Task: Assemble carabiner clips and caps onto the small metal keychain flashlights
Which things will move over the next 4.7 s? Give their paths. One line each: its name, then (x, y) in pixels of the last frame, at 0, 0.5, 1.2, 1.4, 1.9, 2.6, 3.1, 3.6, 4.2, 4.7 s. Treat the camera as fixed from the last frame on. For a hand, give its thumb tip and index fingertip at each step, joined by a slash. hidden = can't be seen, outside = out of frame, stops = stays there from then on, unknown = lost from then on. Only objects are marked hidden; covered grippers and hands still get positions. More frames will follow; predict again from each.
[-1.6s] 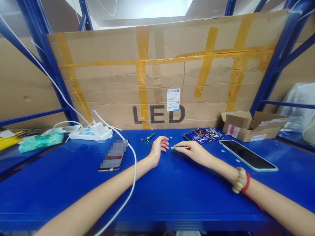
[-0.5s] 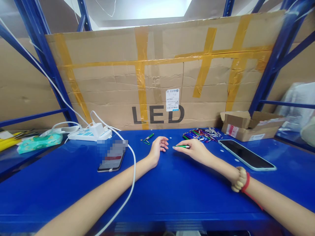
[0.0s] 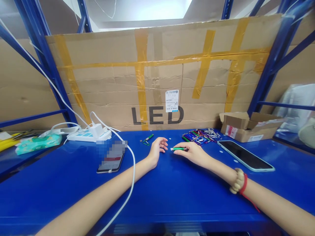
green keychain flashlight with carabiner: (179, 149) (179, 148) (179, 150) (180, 150) (180, 150) (179, 150) (180, 150) (178, 149) (179, 145) (184, 145)
right hand: (173, 151)/(171, 151) (174, 149)/(170, 149) (173, 152)/(170, 152) (173, 152)/(171, 153) (173, 151)/(171, 152) (173, 152)/(170, 152) (173, 152)/(171, 153) (173, 150)/(170, 151) (176, 147)/(171, 143) (183, 148)/(178, 146)

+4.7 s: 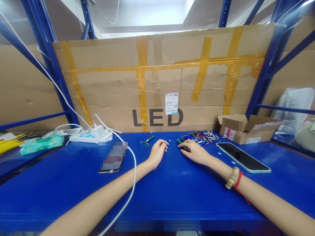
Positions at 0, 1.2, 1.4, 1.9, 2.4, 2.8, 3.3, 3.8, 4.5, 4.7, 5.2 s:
green keychain flashlight with carabiner: (148, 140) (164, 149) (164, 152) (164, 152) (164, 152) (168, 149) (167, 149) (170, 151) stops
left hand: (165, 145)/(168, 145) (157, 145)/(159, 146) (146, 141)/(148, 138) (146, 143)/(149, 143) (166, 144)/(167, 139) (174, 149)/(177, 144) (166, 151)/(169, 149) (167, 152)/(172, 153) stops
right hand: (182, 150)/(178, 148) (183, 146)/(179, 145) (183, 147)/(179, 145) (182, 148)/(178, 147) (177, 145)/(174, 147) (172, 148)/(174, 157) (178, 143)/(176, 144) (189, 133)/(187, 134) (223, 120)/(220, 119) (215, 133)/(212, 133) (210, 139)/(206, 139)

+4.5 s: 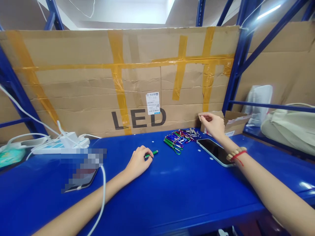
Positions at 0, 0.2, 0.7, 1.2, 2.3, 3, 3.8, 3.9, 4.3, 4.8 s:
left hand: (149, 157)/(153, 159) (149, 156)/(153, 159) (149, 157)/(153, 159) (149, 157)/(153, 159) (150, 157)/(153, 159) (150, 158)/(153, 159) (149, 157)/(153, 158) (150, 157)/(154, 159) (152, 157)/(154, 155) (146, 145)/(147, 144)
right hand: (201, 118)/(199, 117) (195, 131)/(193, 131) (191, 137)/(188, 137) (191, 138)/(188, 138) (190, 141)/(191, 140) (191, 139)/(191, 140) (211, 116)/(210, 115) (218, 114)/(216, 113) (216, 118)/(214, 114) (160, 148)/(167, 156)

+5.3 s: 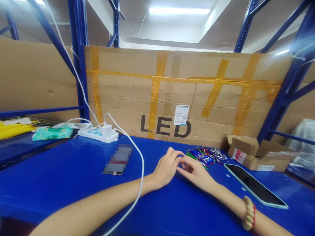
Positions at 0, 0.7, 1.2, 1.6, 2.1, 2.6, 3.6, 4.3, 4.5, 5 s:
green keychain flashlight with carabiner: (179, 156) (180, 152) (186, 162) (177, 157) (175, 169) (179, 164) (178, 159) (180, 162) (180, 161) (171, 154)
left hand: (179, 156)/(183, 155) (178, 153)/(177, 151) (177, 150)/(175, 151) (178, 151)/(175, 155) (173, 155)/(169, 155) (166, 147)/(167, 149) (167, 149)/(168, 152) (180, 155)/(179, 158) (180, 154)/(174, 159) (163, 142)/(162, 148)
right hand: (176, 167)/(175, 164) (178, 152)/(174, 150) (182, 148)/(178, 156) (175, 155)/(172, 162) (168, 170)/(166, 170) (172, 160)/(171, 169) (177, 151)/(174, 165) (173, 162)/(172, 156) (174, 162)/(173, 153) (178, 156)/(176, 156)

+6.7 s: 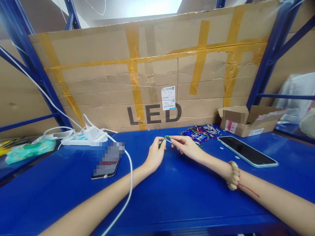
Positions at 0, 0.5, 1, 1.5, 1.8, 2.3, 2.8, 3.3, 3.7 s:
green keychain flashlight with carabiner: (164, 141) (164, 143) (164, 145) (170, 144) (164, 142) (168, 147) (156, 144) (160, 146) (167, 152)
left hand: (166, 140)/(167, 141) (167, 139)/(167, 146) (168, 141)/(169, 148) (174, 145)/(172, 154) (168, 141)/(169, 142) (171, 153)/(172, 152) (165, 143)/(158, 149) (166, 145)/(161, 152) (162, 147)/(166, 149)
right hand: (170, 140)/(165, 139) (170, 145)/(164, 140) (170, 146)/(170, 147) (173, 138)/(169, 138) (173, 144)/(168, 141) (169, 141)/(167, 144) (172, 143)/(170, 144) (170, 141)/(167, 141) (171, 140)/(169, 143)

